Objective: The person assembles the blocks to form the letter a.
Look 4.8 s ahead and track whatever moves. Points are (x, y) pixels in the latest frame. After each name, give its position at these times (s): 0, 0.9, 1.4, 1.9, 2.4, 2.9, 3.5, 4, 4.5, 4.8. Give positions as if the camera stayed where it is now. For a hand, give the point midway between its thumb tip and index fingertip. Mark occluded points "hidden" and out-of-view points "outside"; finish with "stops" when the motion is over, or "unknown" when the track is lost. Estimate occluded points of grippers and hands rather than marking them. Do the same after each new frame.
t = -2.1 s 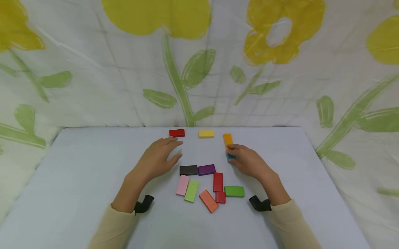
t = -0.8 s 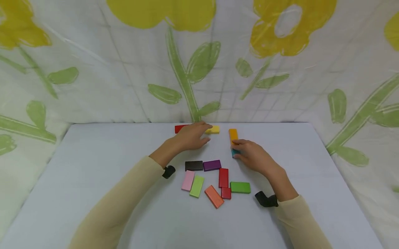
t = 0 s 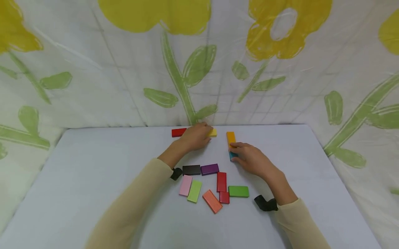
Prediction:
yellow rectangular block: (211, 133) (214, 136) (219, 135) stops
left hand: (209, 135) (211, 136) (216, 134) (216, 134) (218, 135) (218, 135) (219, 138) (192, 135) (181, 132) (178, 133)

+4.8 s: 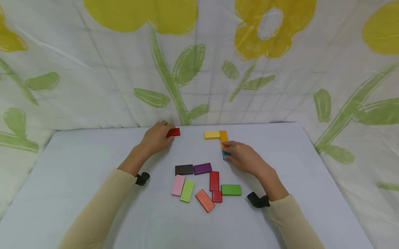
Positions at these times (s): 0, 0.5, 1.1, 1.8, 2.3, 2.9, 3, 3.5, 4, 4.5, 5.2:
red rectangular block: (174, 132) (176, 134) (190, 139) (195, 137) stops
left hand: (171, 133) (173, 134) (188, 140) (193, 138) (197, 136) (198, 135) (200, 134) (200, 141) (199, 149) (196, 155) (201, 166)

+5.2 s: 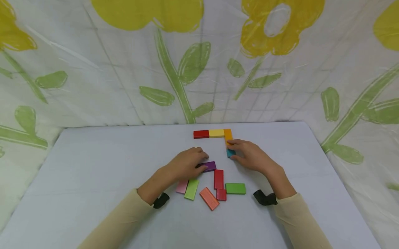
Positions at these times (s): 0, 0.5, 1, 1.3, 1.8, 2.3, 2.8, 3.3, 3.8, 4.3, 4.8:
purple rectangular block: (208, 166) (209, 166) (211, 163) (211, 161) (213, 158) (216, 156) (220, 153) stops
left hand: (205, 165) (208, 168) (209, 164) (209, 162) (212, 159) (215, 156) (219, 153) (220, 154) (220, 154) (220, 154) (212, 153)

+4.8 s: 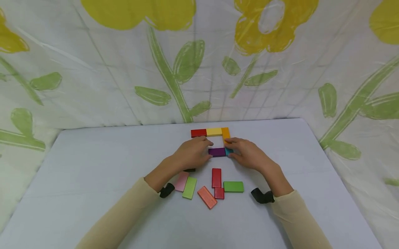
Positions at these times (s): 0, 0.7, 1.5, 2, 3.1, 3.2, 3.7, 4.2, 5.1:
black rectangular block: (190, 170) (188, 166) (190, 164) (185, 163) (190, 159) (190, 159) (195, 159) (199, 157) (201, 156)
left hand: (209, 152) (191, 164) (192, 166) (183, 164) (188, 160) (188, 160) (194, 160) (197, 158) (199, 157)

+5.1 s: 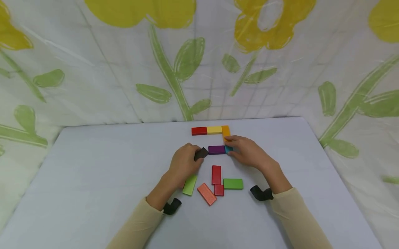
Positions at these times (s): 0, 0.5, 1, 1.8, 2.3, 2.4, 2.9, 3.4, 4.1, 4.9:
left hand: (199, 155) (199, 155) (199, 155) (199, 156) (199, 155) (199, 156) (199, 156) (195, 158) (191, 181) (216, 179)

